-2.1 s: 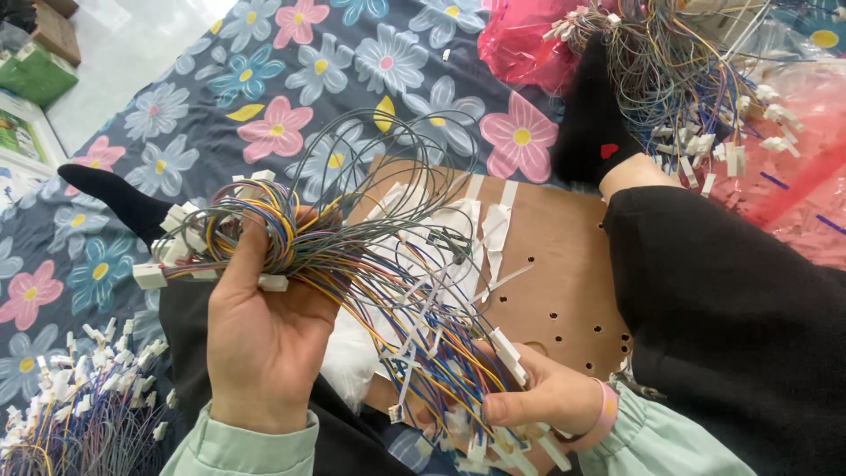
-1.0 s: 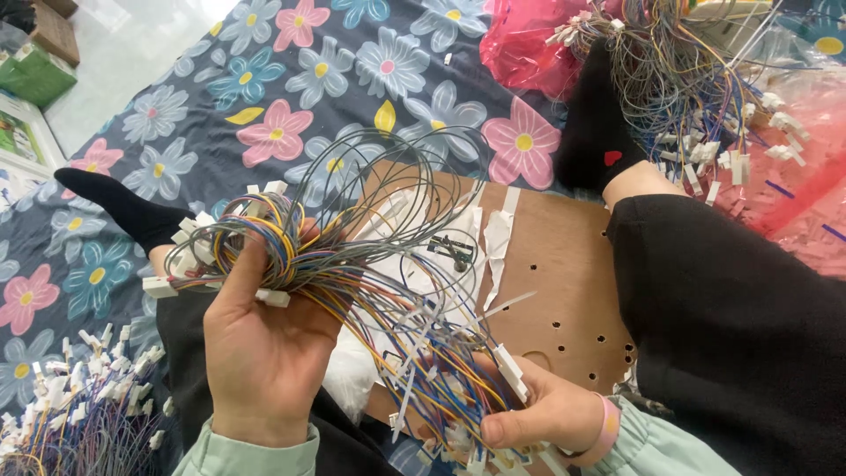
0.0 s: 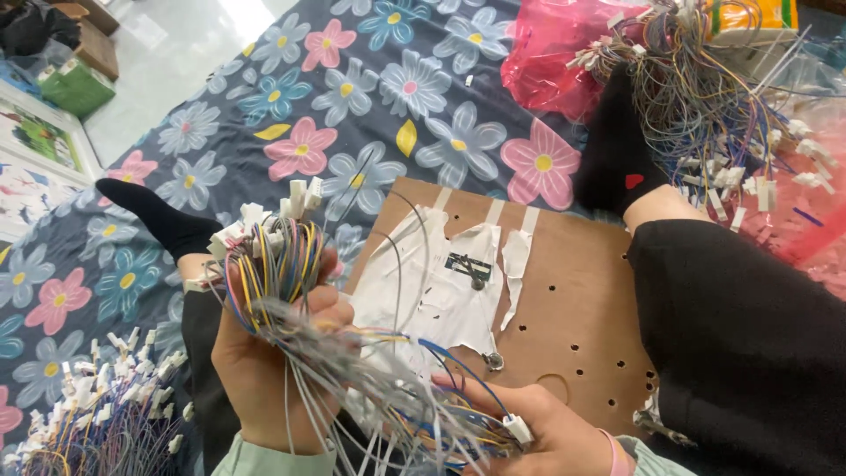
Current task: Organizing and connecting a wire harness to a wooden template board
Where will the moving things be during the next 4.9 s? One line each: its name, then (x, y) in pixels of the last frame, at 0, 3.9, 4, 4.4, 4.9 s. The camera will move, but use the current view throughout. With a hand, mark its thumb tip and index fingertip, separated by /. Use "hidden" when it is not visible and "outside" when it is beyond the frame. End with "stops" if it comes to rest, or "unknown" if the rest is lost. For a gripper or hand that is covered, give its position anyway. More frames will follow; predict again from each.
multicolored wire harness bundle with white connectors: hidden hidden outside (460, 446) outside
right hand: (481, 472)/(439, 386) (470, 360)/(478, 389) (420, 394)/(423, 425) (491, 396)/(438, 365) (644, 473)/(507, 369)

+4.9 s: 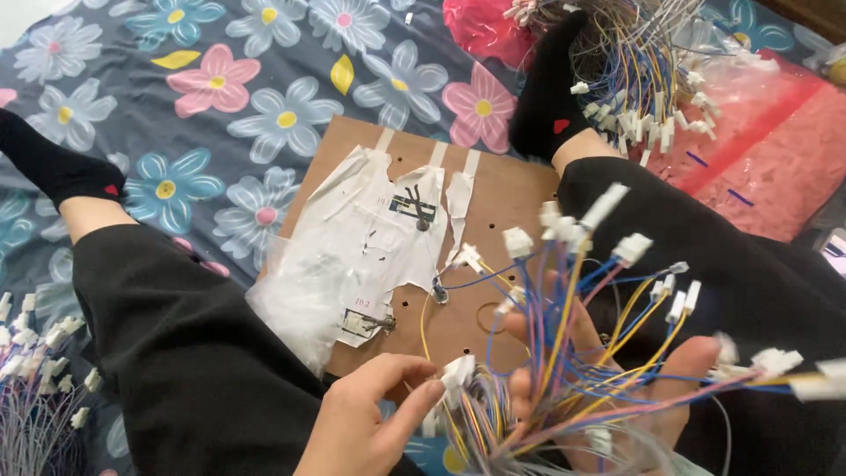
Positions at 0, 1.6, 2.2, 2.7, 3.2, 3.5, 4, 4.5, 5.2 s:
multicolored wire harness bundle with white connectors: (568, 390) (554, 254) (519, 241) (501, 234) (512, 243) (508, 244) (515, 246) (536, 235) (535, 235)
left hand: (435, 393)/(433, 380) (508, 278)/(506, 199) (360, 271)/(369, 262) (366, 288)/(378, 264) (354, 315)/(366, 290) (365, 316)/(377, 293) (366, 330)/(362, 314) (412, 217)/(409, 198) (407, 153)/(408, 155)
right hand: (704, 344)/(554, 272) (511, 275)/(459, 245) (467, 260)/(440, 285) (472, 285)/(468, 314) (458, 267)/(455, 294) (464, 249)/(456, 277) (467, 238)/(461, 275) (474, 224)/(486, 267) (460, 254)/(459, 268)

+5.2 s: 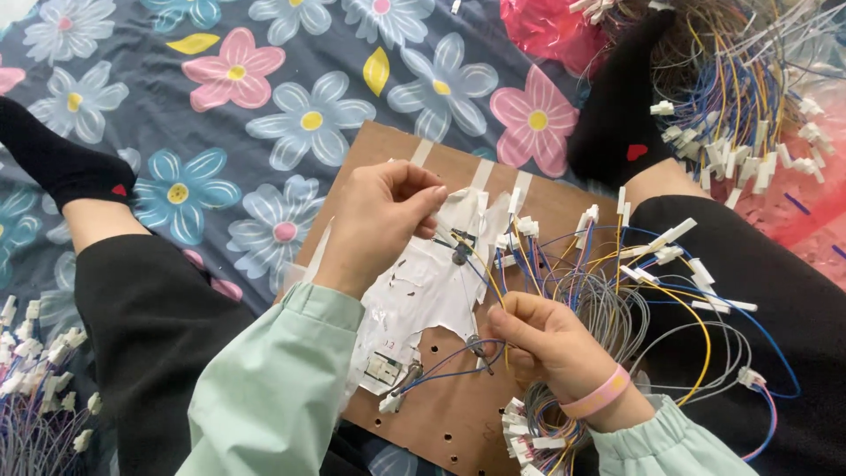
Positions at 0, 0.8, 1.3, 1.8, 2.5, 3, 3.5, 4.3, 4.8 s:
multicolored wire harness bundle with white connectors: (595, 311) (591, 315) (592, 313) (583, 299) (606, 311) (607, 315) (613, 320) (602, 311) (601, 311)
left hand: (439, 195)/(440, 196) (457, 198)/(455, 209) (449, 207)/(451, 223) (466, 324)/(462, 323) (510, 348)/(506, 341) (521, 362)/(513, 341) (528, 385)/(511, 345) (519, 395)/(503, 343) (388, 299)/(391, 283)
right hand: (496, 316)/(494, 331) (497, 331)/(481, 338) (488, 328)/(474, 329) (505, 331)/(484, 316) (531, 333)/(528, 326) (518, 338)/(503, 327) (510, 335)/(506, 332) (504, 331)/(499, 331) (503, 323)/(499, 325)

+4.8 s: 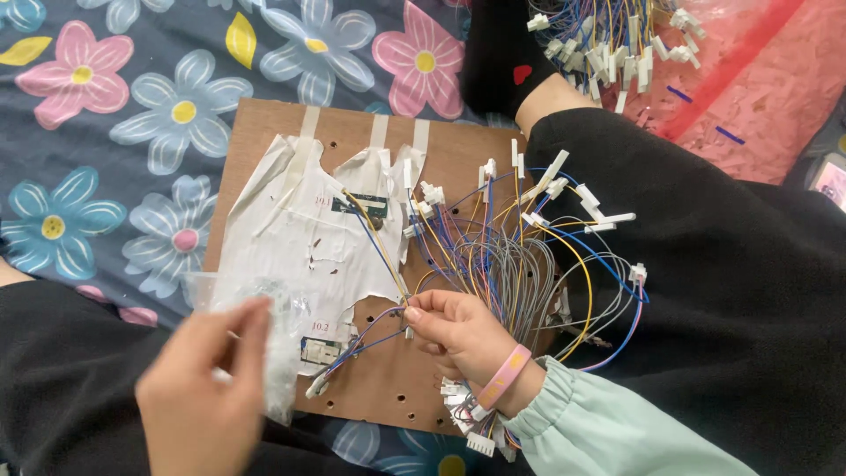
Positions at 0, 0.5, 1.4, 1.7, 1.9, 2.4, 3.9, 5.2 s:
thin white zip tie: hidden hidden (268, 285) (341, 334) (337, 344) (367, 340) (384, 326) (393, 309)
left hand: (270, 329)/(270, 310) (259, 315)/(259, 303) (244, 297)/(234, 289) (337, 341)/(326, 343) (339, 352)/(329, 352) (375, 347)/(365, 348) (381, 335)/(374, 311) (389, 330)/(380, 306)
right hand: (410, 315)/(408, 317) (416, 313)/(413, 313) (417, 318)/(412, 312) (413, 319)/(409, 313) (412, 319)/(407, 312) (408, 322)/(404, 311) (417, 310)/(423, 299) (427, 301)/(407, 296)

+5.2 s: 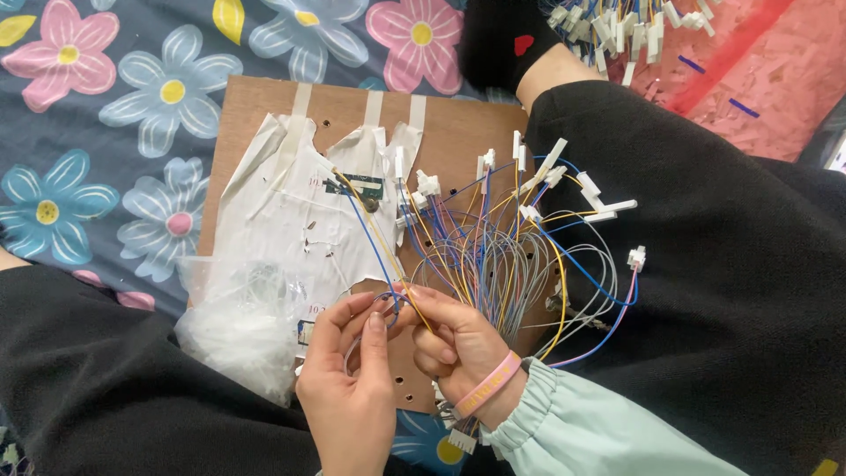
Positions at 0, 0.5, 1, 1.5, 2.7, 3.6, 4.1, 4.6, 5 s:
thin white zip tie: (386, 304) (397, 298) (395, 302) (393, 298) (396, 303) (398, 299) (412, 286) (424, 280) hidden
left hand: (380, 327)/(372, 302) (383, 330)/(378, 304) (375, 338)/(384, 317) (378, 331)/(389, 302) (374, 340)/(379, 311) (382, 349)/(392, 306) (397, 329)/(411, 299) (409, 316)/(412, 298) (415, 290)/(402, 287)
right hand: (423, 294)/(402, 290) (420, 297)/(410, 283) (413, 308)/(401, 292) stops

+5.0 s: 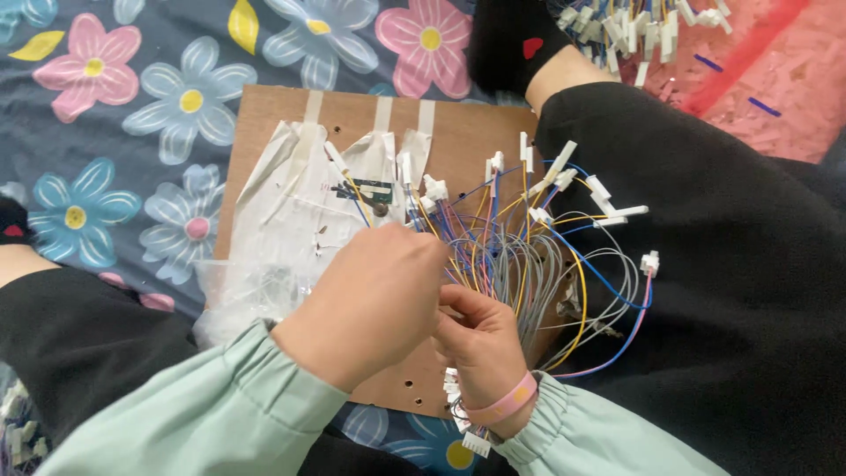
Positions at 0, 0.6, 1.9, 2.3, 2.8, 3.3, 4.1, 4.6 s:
multicolored wire harness bundle with white connectors: (516, 267) (507, 273) (519, 270) (518, 270) (502, 280) (489, 280) stops
left hand: (428, 291)/(415, 287) (432, 272)/(413, 277) (461, 269)/(440, 276) (470, 260)/(448, 267) (394, 271)/(395, 272) (294, 371)/(306, 380) (294, 389)/(298, 370) (294, 396)/(296, 375)
right hand: (425, 314)/(417, 305) (425, 313)/(418, 302) (443, 306)/(441, 309) (442, 309)/(444, 305) (422, 308)/(412, 303) (424, 305)/(411, 297) (429, 304)/(415, 297) (433, 299)/(419, 293)

